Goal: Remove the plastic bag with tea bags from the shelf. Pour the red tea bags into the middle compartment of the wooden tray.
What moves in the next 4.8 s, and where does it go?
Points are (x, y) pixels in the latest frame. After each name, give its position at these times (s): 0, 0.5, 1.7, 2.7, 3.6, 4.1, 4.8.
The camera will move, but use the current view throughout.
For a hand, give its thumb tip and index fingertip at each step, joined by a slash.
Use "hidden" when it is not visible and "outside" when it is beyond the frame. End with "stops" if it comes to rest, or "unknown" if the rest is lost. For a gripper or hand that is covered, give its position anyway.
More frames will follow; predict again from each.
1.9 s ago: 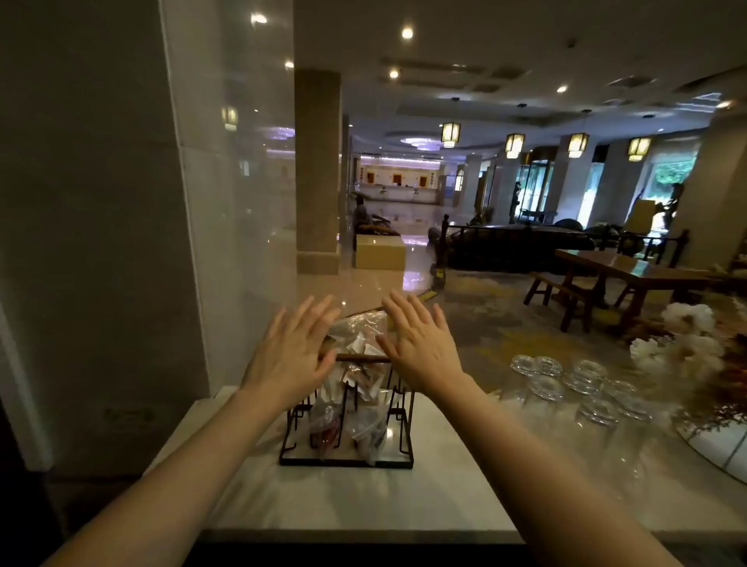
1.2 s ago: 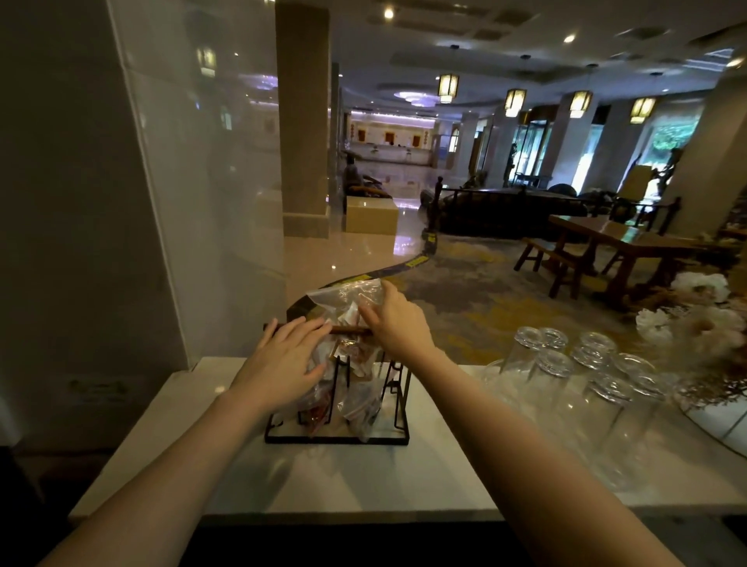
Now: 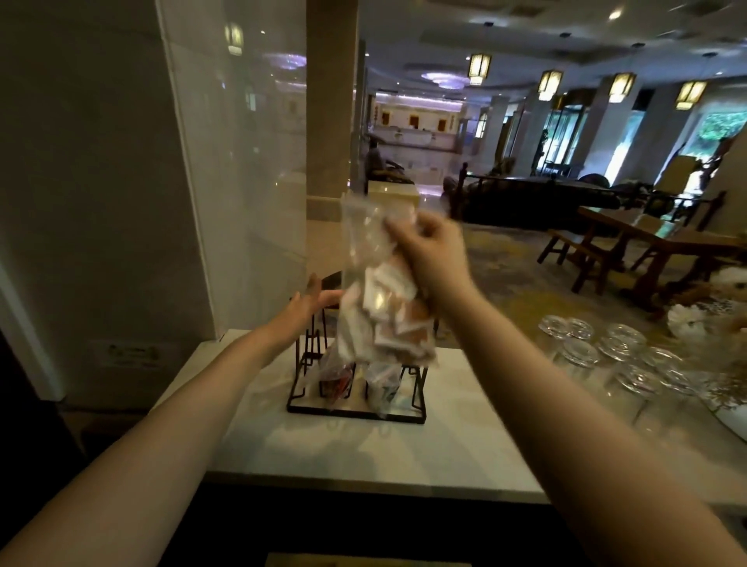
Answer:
clear plastic bag for brown tea bags: (383, 292) (319, 332) hidden hidden hidden hidden hidden
clear plastic bag for white tea bags: (383, 386) (383, 386) (309, 402) (275, 391) (286, 417) outside outside
clear plastic bag for red tea bags: (335, 380) hidden hidden (332, 361) (417, 483) outside outside
bunch of red tea bags: (335, 385) hidden hidden hidden (419, 512) outside outside
bunch of white tea bags: (383, 390) (383, 390) (301, 441) (267, 404) (281, 429) outside outside
bunch of brown tea bags: (385, 316) (315, 346) hidden hidden hidden hidden hidden
left hand: (319, 268)/(354, 289) (310, 281)/(319, 294) (317, 313)/(323, 329) (295, 336)/(312, 332) (314, 346)/(301, 368) (308, 506)/(286, 543) outside
right hand: (384, 220)/(389, 241) (389, 283)/(380, 297) (323, 307)/(320, 310) (336, 383)/(324, 340) (420, 382)/(412, 394) (414, 541)/(404, 548) outside

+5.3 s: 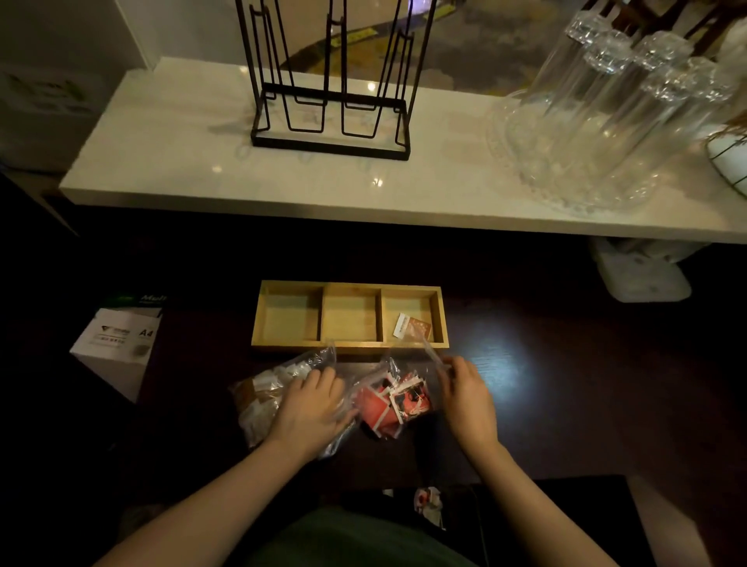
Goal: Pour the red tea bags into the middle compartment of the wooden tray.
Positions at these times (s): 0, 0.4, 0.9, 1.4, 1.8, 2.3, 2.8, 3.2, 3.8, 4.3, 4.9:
clear plastic bag for white tea bags: (340, 430) (337, 456) stops
clear plastic bag for red tea bags: (394, 395) (401, 395) (387, 411) (389, 406) (390, 407) (395, 394) (382, 402) (392, 343) (281, 268) (290, 264) (322, 237)
bunch of red tea bags: (392, 404) (395, 404) (383, 424) (386, 425) (388, 426) (384, 407) (382, 404) (391, 349) (267, 272) (347, 310) (356, 320)
bunch of white tea bags: (311, 423) (318, 434) (329, 451) stops
left hand: (359, 403)/(332, 391) (369, 436)/(353, 371) (388, 355)/(386, 366) (380, 362)/(379, 371) (378, 373)/(382, 382) (371, 366)/(363, 384) (381, 360)/(379, 374) (335, 340)/(361, 358) (211, 236)/(220, 261) (240, 193)/(240, 218) (299, 166)/(285, 184)
right hand: (439, 368)/(443, 365) (437, 360)/(431, 369) (376, 379)/(371, 381) (377, 392)/(382, 379) (386, 379)/(377, 385) (434, 350)/(434, 342) (381, 370)/(376, 356) (382, 282)/(373, 275) (367, 250)/(363, 239) (363, 268)/(362, 258) (382, 262)/(377, 253)

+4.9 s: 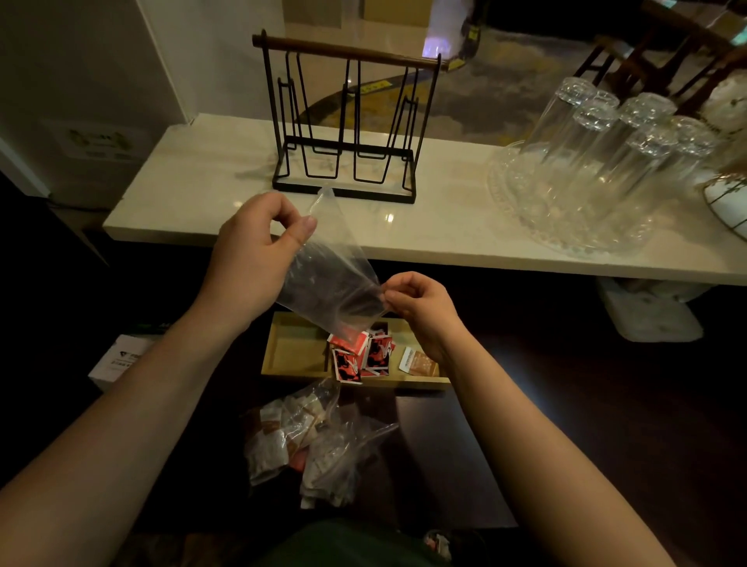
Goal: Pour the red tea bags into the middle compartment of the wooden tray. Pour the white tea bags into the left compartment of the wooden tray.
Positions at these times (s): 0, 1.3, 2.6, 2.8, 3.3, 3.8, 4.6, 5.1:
clear plastic bag for white tea bags: (338, 458) (338, 463) (350, 423) (353, 428) (358, 426) (353, 433) (309, 346) (268, 331)
clear plastic bag for red tea bags: (330, 275) (468, 358) stops
bunch of white tea bags: (330, 474) (335, 481) hidden hidden hidden hidden (301, 361) (260, 340)
left hand: (312, 213)/(300, 228) (351, 424)/(347, 433) (369, 397)/(363, 405) (367, 407)/(362, 412) (360, 396)/(354, 414) (350, 382)/(343, 400) (277, 355)/(295, 354) (226, 326)/(243, 335)
right hand: (388, 297)/(383, 289) (503, 393)/(518, 385) (362, 407)/(355, 396) (361, 411)/(357, 409) (371, 397)/(371, 407) (366, 417)/(347, 378) (319, 280)/(325, 283) (306, 261)/(308, 261)

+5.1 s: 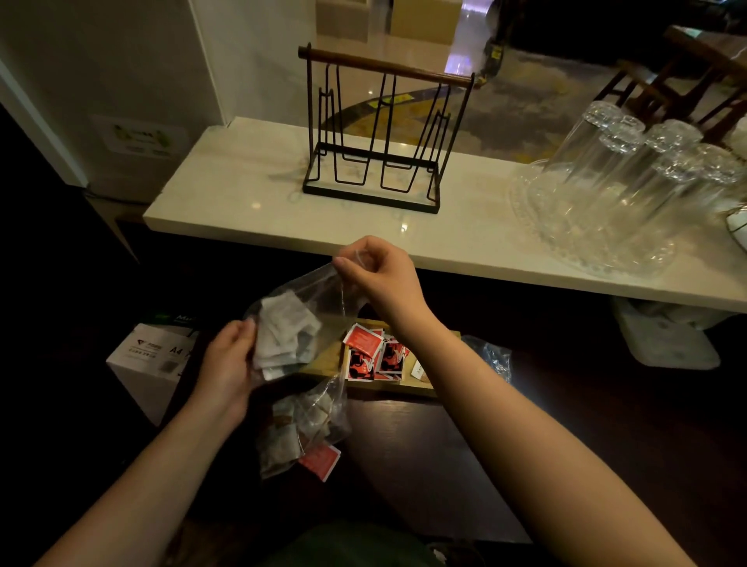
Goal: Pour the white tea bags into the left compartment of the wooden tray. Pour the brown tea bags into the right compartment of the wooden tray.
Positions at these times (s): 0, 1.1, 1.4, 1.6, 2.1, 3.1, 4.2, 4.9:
clear plastic bag for brown tea bags: (301, 426) (301, 426) (301, 426) (301, 426) (301, 426) (301, 426) (301, 426) (320, 425)
clear plastic bag for white tea bags: (301, 324) (286, 292) (298, 291) (310, 298) (318, 290) (489, 387) (492, 394) (492, 394)
bunch of white tea bags: (286, 334) (315, 341) (318, 344) (318, 349) (318, 349) (329, 333) (317, 339) (317, 339)
left hand: (253, 319)/(269, 328) (263, 234)/(251, 244) (291, 238)/(279, 243) (313, 251)/(302, 252) (286, 243)/(279, 251) (336, 342)/(343, 321) (307, 370)/(308, 368) (320, 410)/(325, 413)
right hand: (336, 261)/(339, 261) (343, 305)/(335, 301) (347, 309)/(341, 306) (345, 316)/(341, 313) (377, 319)/(372, 309) (512, 408)/(529, 390) (344, 342)/(334, 327) (323, 431)/(338, 401)

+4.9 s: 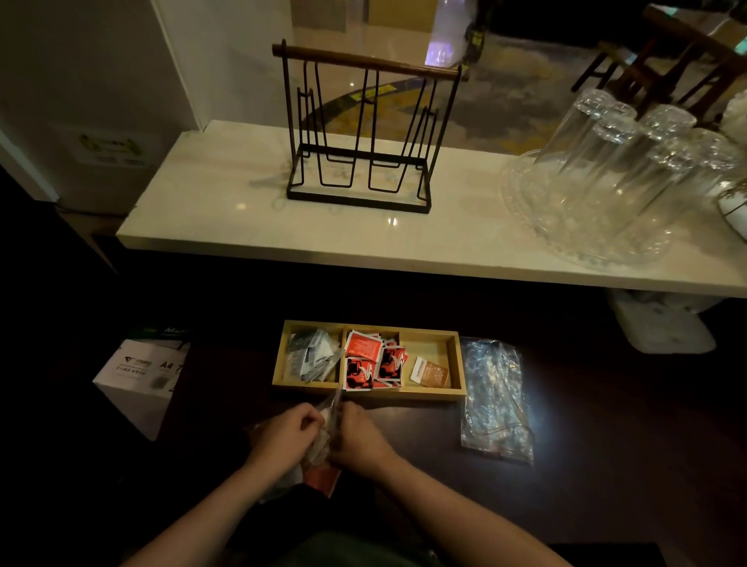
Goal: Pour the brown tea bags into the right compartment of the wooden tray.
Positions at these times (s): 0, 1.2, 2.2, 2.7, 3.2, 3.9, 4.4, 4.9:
clear plastic bag for brown tea bags: (320, 442) (317, 440) (344, 422) (338, 431) (332, 402) (361, 324) (401, 311) (420, 296)
bunch of brown tea bags: hidden (321, 456) (345, 436) (338, 440) (329, 407) (345, 322) (404, 314) (433, 340)
left hand: (319, 424)/(324, 428) (311, 410)/(310, 423) (336, 392)/(331, 407) (323, 386)/(315, 403) (291, 393)/(314, 408) (312, 291)/(311, 321) (362, 265)/(354, 292) (407, 233)/(387, 254)
right hand: (324, 446)/(337, 413) (312, 420)/(311, 399) (355, 387)/(352, 394) (338, 404)/(333, 371) (325, 349)/(330, 345) (435, 315)/(427, 307) (451, 311)/(442, 301) (459, 298)/(448, 290)

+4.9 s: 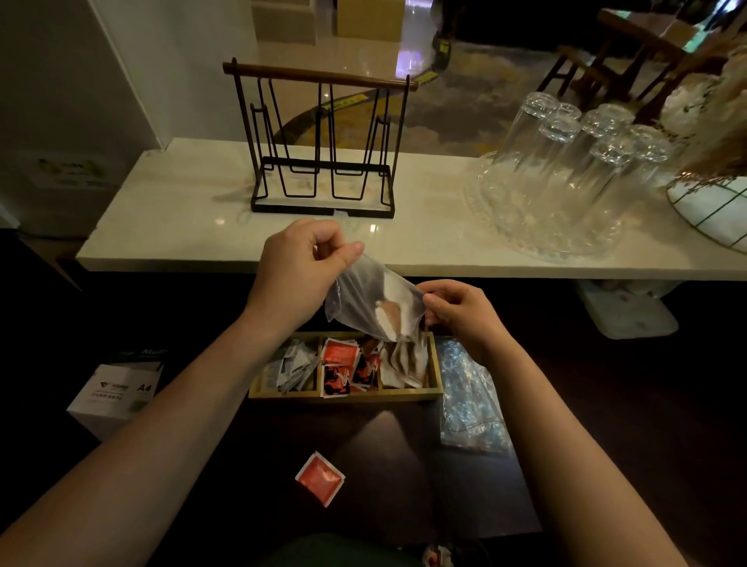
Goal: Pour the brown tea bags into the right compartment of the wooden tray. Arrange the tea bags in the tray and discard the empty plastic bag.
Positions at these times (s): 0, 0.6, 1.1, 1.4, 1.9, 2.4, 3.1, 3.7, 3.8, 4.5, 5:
clear plastic bag for brown tea bags: (373, 298) (376, 277) (416, 308) (481, 368) (471, 377) stops
left hand: (359, 238)/(342, 260) (357, 222)/(338, 245) (322, 297)/(318, 308) (315, 361)/(315, 367) (362, 396)/(383, 364) (332, 419)/(358, 392) (342, 411)/(356, 390) (367, 375)/(375, 354) (374, 361)/(377, 348) (404, 351)/(408, 331) (403, 359)/(404, 333)
right hand: (424, 298)/(413, 291) (432, 290)/(421, 288) (483, 319)/(483, 326) (538, 394)/(541, 403) (506, 406)/(514, 408) (380, 335)/(391, 335) (428, 345)/(428, 344) (434, 309)/(435, 309) (438, 312)/(438, 310) (385, 318)/(411, 296) (383, 316)/(380, 306)

